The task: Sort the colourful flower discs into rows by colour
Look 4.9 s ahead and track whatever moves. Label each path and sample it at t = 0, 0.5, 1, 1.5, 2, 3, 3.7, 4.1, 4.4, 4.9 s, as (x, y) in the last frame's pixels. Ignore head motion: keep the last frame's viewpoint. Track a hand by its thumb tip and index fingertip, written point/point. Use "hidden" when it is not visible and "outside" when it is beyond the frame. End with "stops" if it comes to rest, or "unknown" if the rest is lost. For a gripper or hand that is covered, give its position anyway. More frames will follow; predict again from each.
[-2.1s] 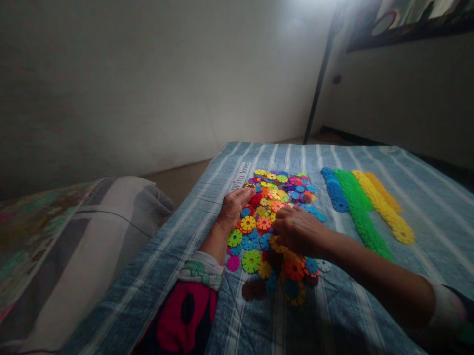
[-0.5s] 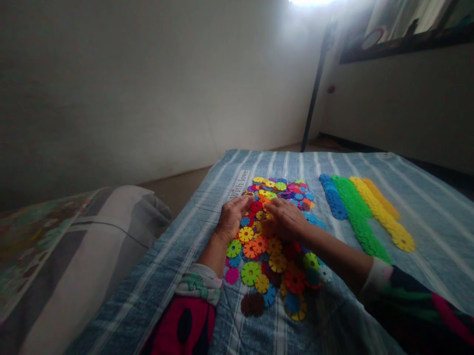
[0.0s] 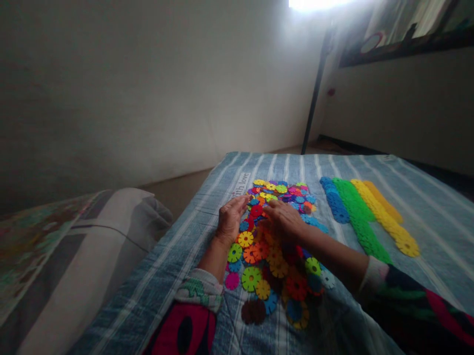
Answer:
blue flower disc: hidden hidden hidden hidden hidden hidden hidden (284, 181) (278, 186) (276, 186)
right hand: (258, 222)/(265, 218) (253, 220)/(264, 220) (251, 220)/(261, 222) (268, 194)/(267, 196) (271, 197)/(270, 194) (274, 198)/(277, 203) (284, 202)/(275, 198) (288, 180)/(283, 178) (281, 183)/(277, 181) (277, 190)/(278, 187)

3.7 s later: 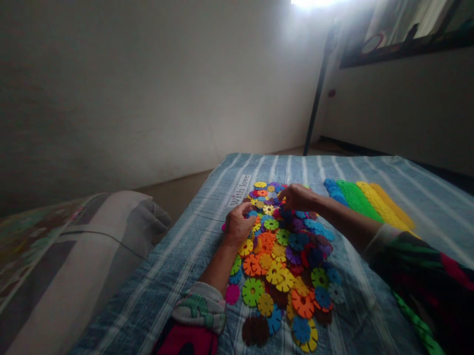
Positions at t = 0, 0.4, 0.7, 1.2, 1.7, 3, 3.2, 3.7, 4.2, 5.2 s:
blue flower disc: hidden (288, 184) (281, 189) (278, 188) (290, 175) (345, 215) (346, 220) (351, 225) stops
right hand: (287, 206)/(278, 201) (291, 183)/(286, 180) (284, 185)/(279, 183) (280, 192)/(281, 190) (288, 175)/(290, 179) (351, 216)/(340, 214) (351, 221)/(338, 220) (324, 216)/(314, 216) (257, 189)/(253, 190) (268, 189)/(274, 190)

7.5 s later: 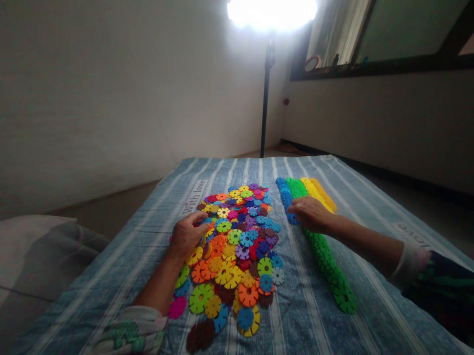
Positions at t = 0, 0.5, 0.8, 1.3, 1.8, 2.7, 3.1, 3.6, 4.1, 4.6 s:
left hand: (208, 224)/(208, 216) (209, 224)/(209, 217) (212, 226)/(212, 220) (223, 229)/(223, 223) (223, 237)/(220, 238) (203, 223)/(209, 221) (212, 222)/(216, 221) (216, 221)/(216, 227) (215, 219)/(216, 223) (260, 210)/(260, 220)
right hand: (297, 216)/(293, 219) (237, 324)/(244, 325) (237, 331)/(240, 334) (239, 340)/(241, 338) (239, 344)/(239, 337) (232, 342)/(236, 334) (244, 342)/(237, 333) (238, 340)/(237, 333) (229, 338)/(237, 331) (217, 334)/(229, 326)

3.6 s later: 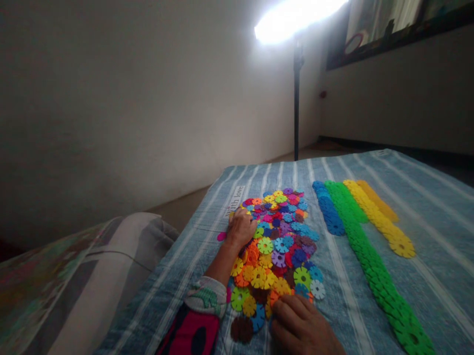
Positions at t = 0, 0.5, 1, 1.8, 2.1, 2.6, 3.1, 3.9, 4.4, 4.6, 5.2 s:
left hand: (253, 221)/(253, 226) (253, 219)/(254, 223) (294, 213)/(294, 223) (325, 222)/(319, 222) (274, 238)/(274, 237) (261, 262)/(266, 257) (272, 247)/(270, 244) (267, 246)/(268, 246) (274, 255)/(279, 242) (266, 255)/(271, 248) (282, 243)/(282, 231)
right hand: (274, 334)/(274, 327) (267, 329)/(274, 326) (256, 323)/(268, 319) (258, 333)/(263, 323) (262, 334)/(268, 327) (264, 341)/(271, 334) (263, 338)/(272, 332) (262, 338)/(272, 333) (263, 336)/(272, 332) (262, 338)/(272, 334) (261, 341)/(271, 331)

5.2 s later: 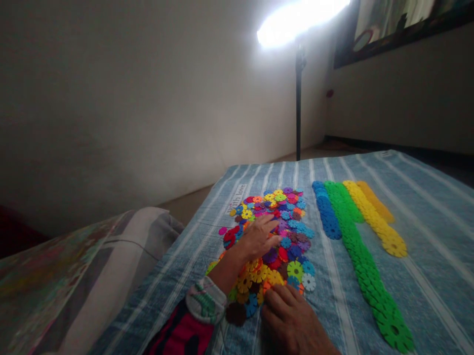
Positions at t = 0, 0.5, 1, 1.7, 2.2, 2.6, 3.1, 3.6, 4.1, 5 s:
left hand: (278, 239)/(279, 228) (289, 226)/(291, 218) (269, 223)/(270, 212) (262, 252)/(272, 241) (250, 264)/(255, 246) (254, 281)/(256, 257) (242, 261)/(248, 257) (239, 236)/(240, 237) (240, 234)/(240, 236) (240, 240)/(239, 243)
right hand: (253, 324)/(262, 316) (251, 319)/(262, 315) (251, 318)/(262, 314) (254, 321)/(261, 313) (259, 325)/(262, 316) stops

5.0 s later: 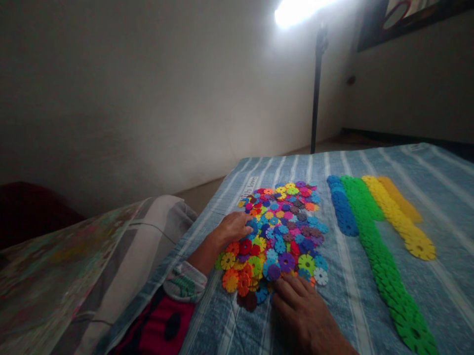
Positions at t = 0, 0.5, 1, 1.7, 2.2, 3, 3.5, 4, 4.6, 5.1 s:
blue flower disc: hidden hidden hidden hidden hidden (256, 217) (254, 216) (288, 211) (350, 227) (350, 231)
left hand: (250, 229)/(249, 232) (252, 233)/(252, 230) (256, 234)/(247, 234) (254, 233)/(251, 230) (253, 236)/(252, 232) (257, 225)/(255, 220) (254, 219)/(256, 216) (284, 214)/(288, 210) (341, 222)/(347, 223) (319, 215)/(319, 216)
right hand: (270, 308)/(270, 301) (270, 306)/(271, 302) (270, 306)/(271, 302) (271, 305)/(272, 304) (271, 306)/(272, 305) (271, 306)/(272, 304) (271, 305)/(272, 306) (268, 307)/(272, 304) (268, 300)/(261, 290) (268, 304)/(270, 303)

